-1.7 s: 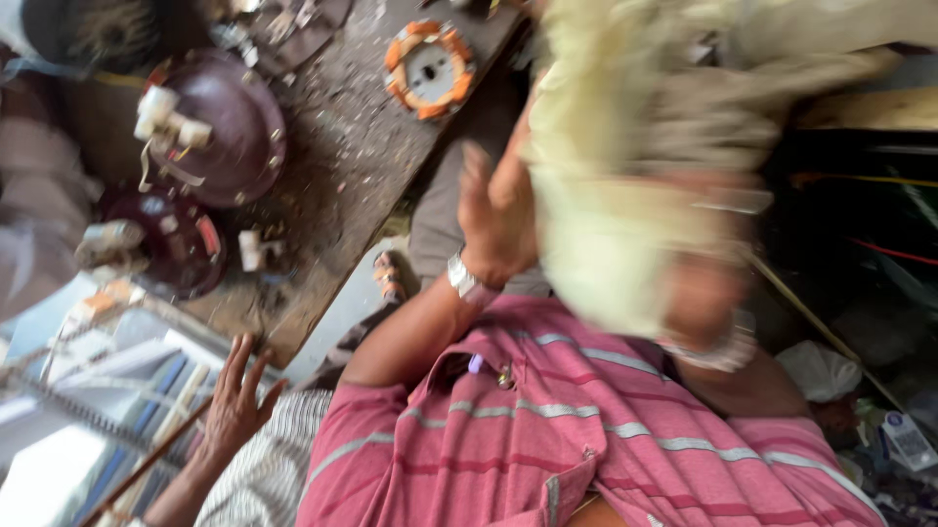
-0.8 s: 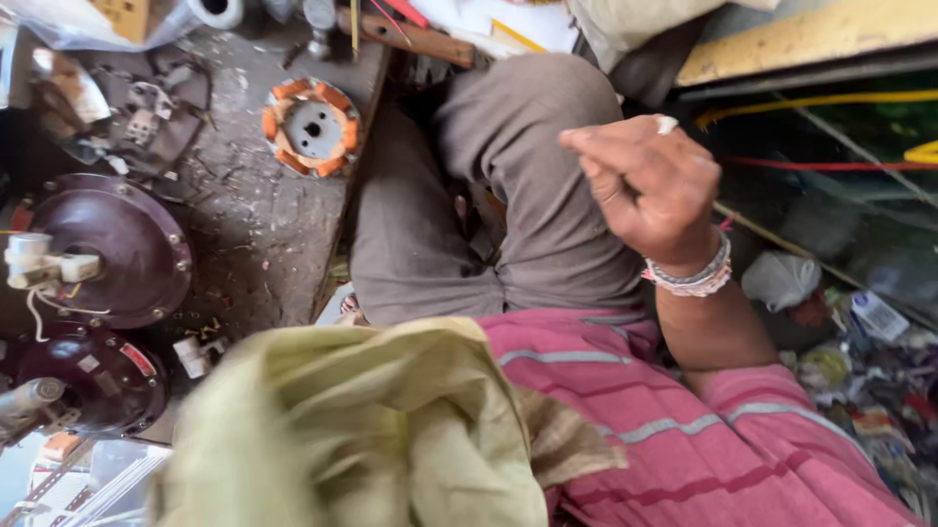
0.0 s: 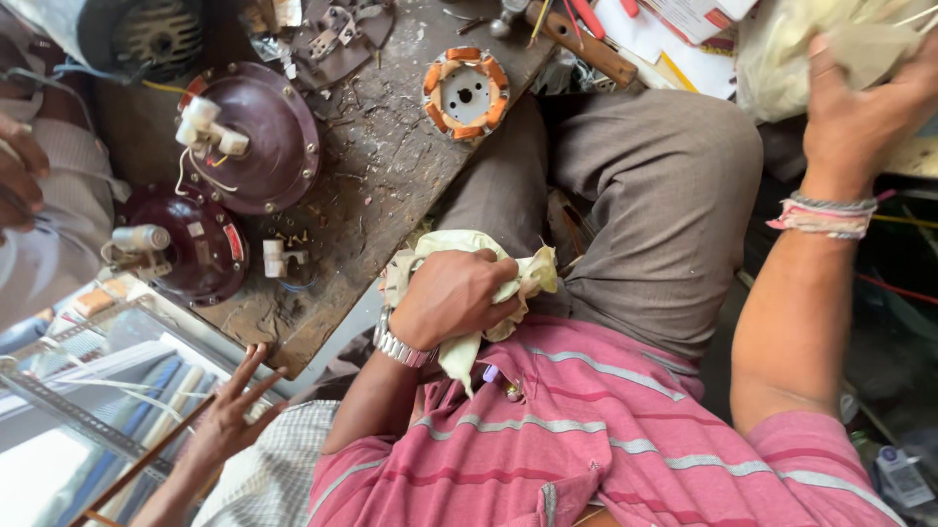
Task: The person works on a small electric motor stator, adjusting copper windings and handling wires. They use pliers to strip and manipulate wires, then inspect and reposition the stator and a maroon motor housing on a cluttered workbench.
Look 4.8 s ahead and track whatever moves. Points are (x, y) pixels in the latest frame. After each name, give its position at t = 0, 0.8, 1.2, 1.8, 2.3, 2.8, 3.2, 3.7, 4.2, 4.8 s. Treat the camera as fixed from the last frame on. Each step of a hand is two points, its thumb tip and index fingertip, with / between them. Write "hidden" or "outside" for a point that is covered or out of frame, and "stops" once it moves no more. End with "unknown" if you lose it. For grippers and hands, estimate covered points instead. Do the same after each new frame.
pale green and beige cloth rag: (476, 285) (622, 197) (689, 176) (824, 133) stops
left hand: (526, 295)/(497, 284) (626, 203)/(645, 182) (636, 248)/(620, 183) (363, 135)/(285, 122) (504, 163)/(415, 119) (530, 194)/(445, 144) (426, 170)/(318, 150) (511, 186)/(415, 136) (532, 210)/(464, 144) (499, 65)/(483, 53)
right hand: (837, 58)/(914, 29) (616, 260)/(648, 198) (853, 193)/(878, 169) (657, 233)/(651, 221) (627, 240)/(620, 229) (581, 244)/(574, 234) (581, 245)/(573, 235) (583, 253)/(572, 239) (562, 260)/(554, 245) (556, 268)/(550, 250)

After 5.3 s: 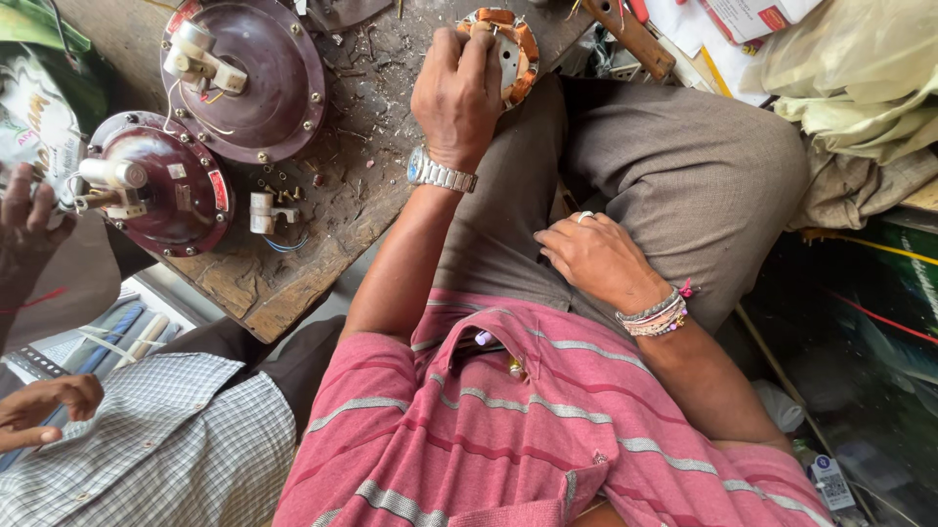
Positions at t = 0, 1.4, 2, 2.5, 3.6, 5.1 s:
black test probe with wire: hidden hidden hidden hidden (669, 187) (573, 101)
left hand: (493, 44)/(485, 40) (418, 94)/(370, 69) (389, 62)/(336, 26) (427, 85)/(378, 51) (677, 200)/(698, 234) (577, 149)/(598, 123)
right hand: (546, 254)/(543, 236) (717, 297)/(759, 269) (705, 328)/(736, 316) (795, 330)/(803, 331) (719, 380)/(708, 364) (623, 273)/(627, 263)

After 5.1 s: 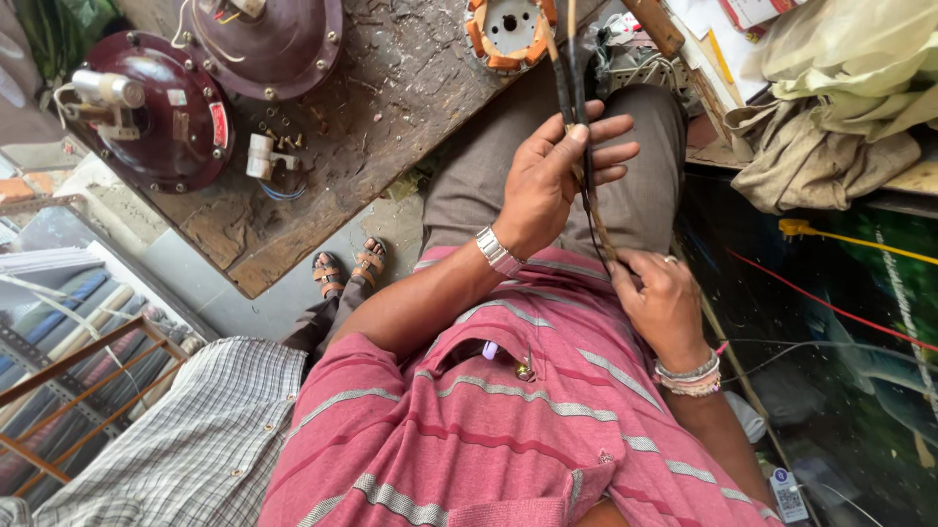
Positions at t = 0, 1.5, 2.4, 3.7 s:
black test probe with wire: (576, 85) (560, 105) (480, 76) (475, 70)
black and tan test probe with wire: (558, 76) (537, 90) (568, 70) (540, 73)
left hand: (577, 132)/(598, 111) (557, 154)/(574, 135) (473, 103)/(491, 101) (470, 96)/(489, 92)
right hand: (611, 263)/(615, 254) (747, 267)/(821, 242) (585, 111)/(593, 96) (556, 111)/(566, 93)

